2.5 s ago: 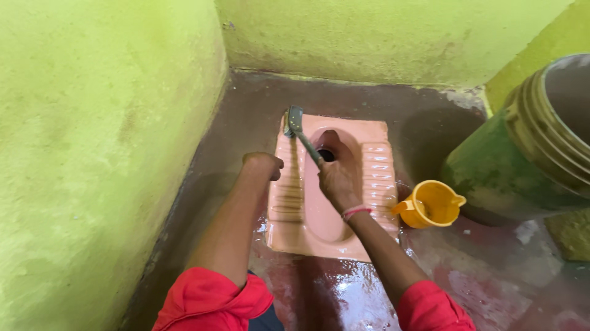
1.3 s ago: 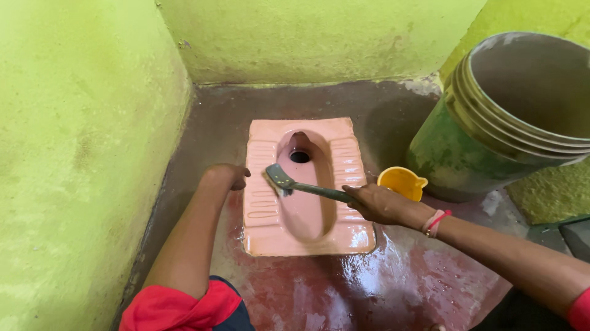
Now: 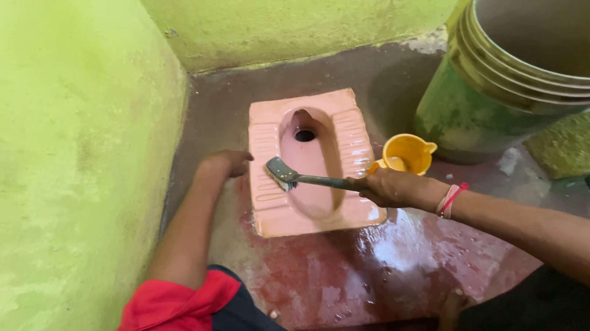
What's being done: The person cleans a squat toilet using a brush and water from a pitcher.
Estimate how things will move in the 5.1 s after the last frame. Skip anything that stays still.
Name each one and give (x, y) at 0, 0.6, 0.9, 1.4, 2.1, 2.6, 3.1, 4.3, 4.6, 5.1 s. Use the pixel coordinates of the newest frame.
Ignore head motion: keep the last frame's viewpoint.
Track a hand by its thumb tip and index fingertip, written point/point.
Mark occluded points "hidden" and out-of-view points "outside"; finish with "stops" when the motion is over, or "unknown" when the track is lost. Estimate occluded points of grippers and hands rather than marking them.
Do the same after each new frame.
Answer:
grey-green toilet brush: (324, 181) (338, 192) (323, 171) (283, 175) (320, 189) (293, 181) (325, 192) (311, 196) (316, 197) (294, 193)
left hand: (245, 166)/(248, 165) (235, 172)/(242, 165) (226, 177)/(243, 165) (228, 174)/(244, 161) (223, 175)/(240, 162) (227, 176)/(244, 163) (231, 175)/(241, 164) (230, 177)/(244, 163) (242, 177)/(244, 167) (239, 182)/(244, 168)
right hand: (362, 195)/(346, 183) (363, 191)/(355, 190) (361, 178)/(338, 168) (313, 180)/(290, 172) (359, 194)/(345, 185) (326, 196)/(312, 180) (368, 206)/(349, 194) (352, 208)/(334, 197) (358, 207)/(337, 197) (335, 202)/(314, 190)

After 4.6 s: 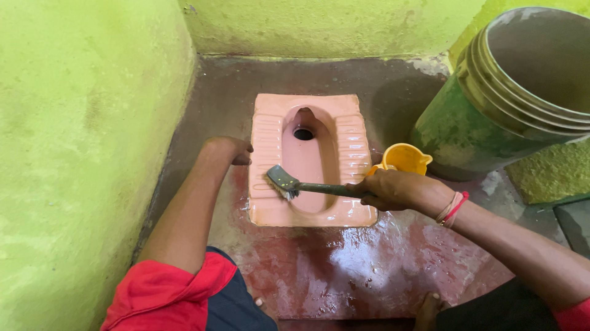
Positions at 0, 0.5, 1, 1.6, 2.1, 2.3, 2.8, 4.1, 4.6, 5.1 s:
grey-green toilet brush: (324, 188) (302, 182) (323, 174) (302, 173) (249, 175) (222, 177) (186, 164) (248, 151) (202, 162) (222, 166)
left hand: (245, 162)/(247, 152) (241, 166)/(247, 154) (240, 154)/(236, 162) (306, 155)/(283, 177) (247, 180)/(247, 174) (214, 185)/(216, 177) (192, 174)/(183, 163) (248, 145)/(246, 140) (210, 165)/(200, 152) (231, 174)/(227, 172)
right hand: (365, 203)/(345, 192) (343, 196)/(322, 182) (369, 183)/(356, 176) (326, 181)/(324, 153) (320, 180)/(320, 135) (364, 156)/(363, 113) (413, 143)/(405, 106) (420, 154)/(408, 123) (428, 163)/(407, 136) (427, 159)/(408, 132)

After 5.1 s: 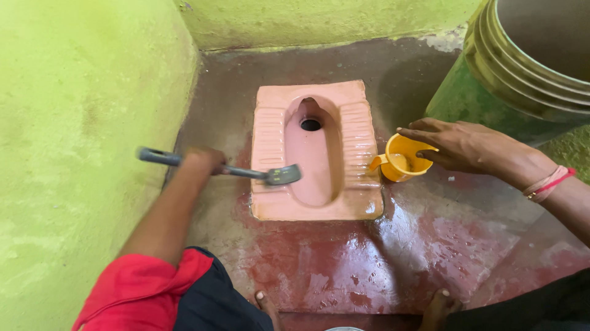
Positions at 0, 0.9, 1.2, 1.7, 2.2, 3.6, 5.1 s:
grey-green toilet brush: (221, 169) (192, 156) (186, 158) (251, 167) (291, 153) (278, 164) (309, 154)
yellow plastic pitcher: (405, 157) (405, 157) (405, 157) (405, 157) (405, 157) (555, 10) hidden
left hand: (229, 177)/(227, 174) (198, 164)/(189, 154) (195, 165)/(185, 159) (250, 171)/(243, 166) (284, 163)/(290, 150) (268, 173)/(278, 161) (303, 159)/(303, 152)
right hand: (421, 157)/(399, 129) (407, 162)/(388, 135) (419, 164)/(393, 137) (418, 167)/(395, 139) (410, 175)/(396, 160) outside (510, 77)/(503, 82)

